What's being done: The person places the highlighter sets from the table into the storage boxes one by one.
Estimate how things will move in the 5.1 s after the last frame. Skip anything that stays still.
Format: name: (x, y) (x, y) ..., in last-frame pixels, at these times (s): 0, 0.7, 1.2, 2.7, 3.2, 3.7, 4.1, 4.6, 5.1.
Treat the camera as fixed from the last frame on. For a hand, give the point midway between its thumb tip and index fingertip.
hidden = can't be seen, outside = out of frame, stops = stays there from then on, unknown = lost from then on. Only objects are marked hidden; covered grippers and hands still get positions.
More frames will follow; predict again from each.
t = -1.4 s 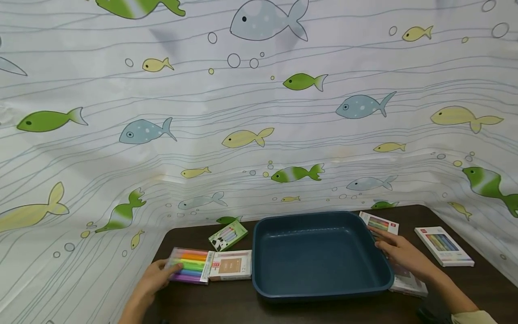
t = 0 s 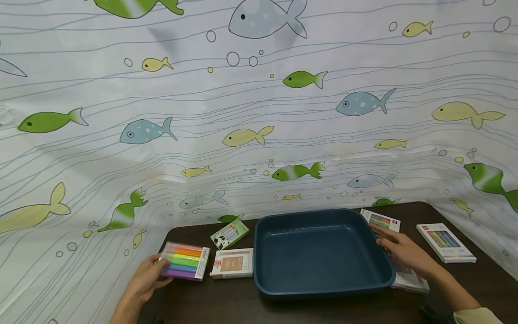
clear pack of rainbow highlighters: (183, 261) (188, 260) (191, 259) (202, 260) (204, 261) (208, 261) (209, 260) (212, 260) (215, 260)
left hand: (162, 261) (164, 258) (168, 256) (179, 256) (182, 255) (186, 256) (187, 256) (191, 256) (194, 254)

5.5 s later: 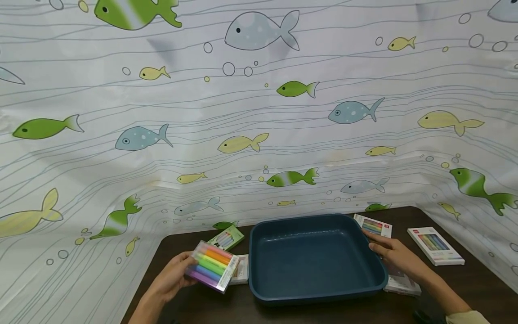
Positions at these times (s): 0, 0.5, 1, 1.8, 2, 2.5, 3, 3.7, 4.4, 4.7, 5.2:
clear pack of rainbow highlighters: (212, 266) (214, 265) (217, 264) (220, 265) (220, 264) (220, 262) (221, 262) (226, 262) (233, 262) (238, 261) (242, 260)
left hand: (191, 260) (192, 259) (195, 259) (199, 259) (199, 259) (200, 256) (200, 255) (206, 254) (213, 254) (218, 252) (222, 251)

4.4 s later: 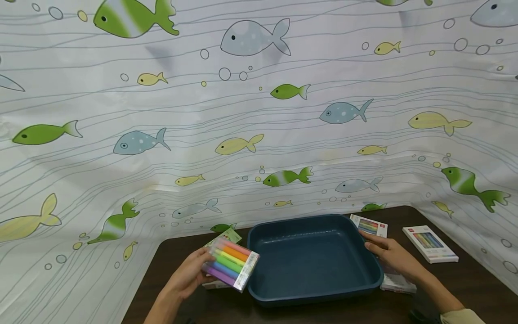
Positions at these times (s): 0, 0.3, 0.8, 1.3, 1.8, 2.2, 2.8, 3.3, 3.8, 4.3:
clear pack of rainbow highlighters: (231, 264) (236, 263) (240, 261) (245, 260) (248, 260) (254, 261) (262, 261) (269, 262) (278, 263) (285, 260)
left hand: (211, 256) (216, 254) (220, 253) (226, 251) (230, 251) (235, 250) (244, 251) (250, 252) (259, 253) (266, 250)

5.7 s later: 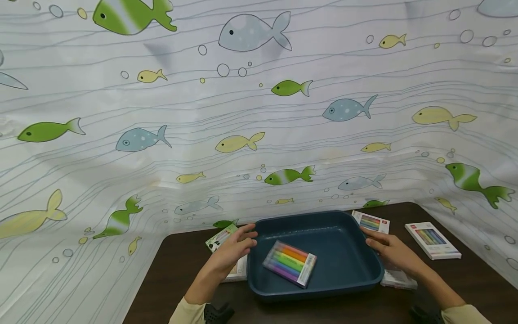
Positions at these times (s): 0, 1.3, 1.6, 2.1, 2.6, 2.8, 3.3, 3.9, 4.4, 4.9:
left hand: (250, 233) (228, 238) (226, 240) (225, 240) (221, 237) (217, 235) (209, 235) (199, 236) (201, 243) (206, 244)

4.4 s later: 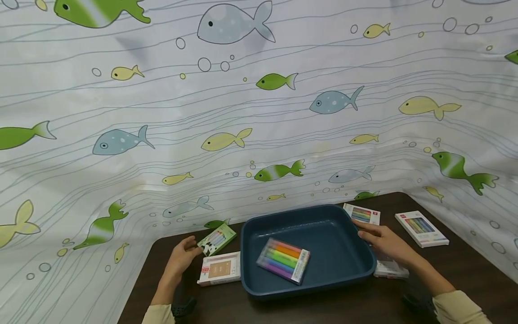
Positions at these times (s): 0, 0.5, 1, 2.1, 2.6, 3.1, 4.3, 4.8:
left hand: (192, 245) (197, 246) (200, 247) (203, 247) (202, 247) (199, 247) (190, 241) (190, 242)

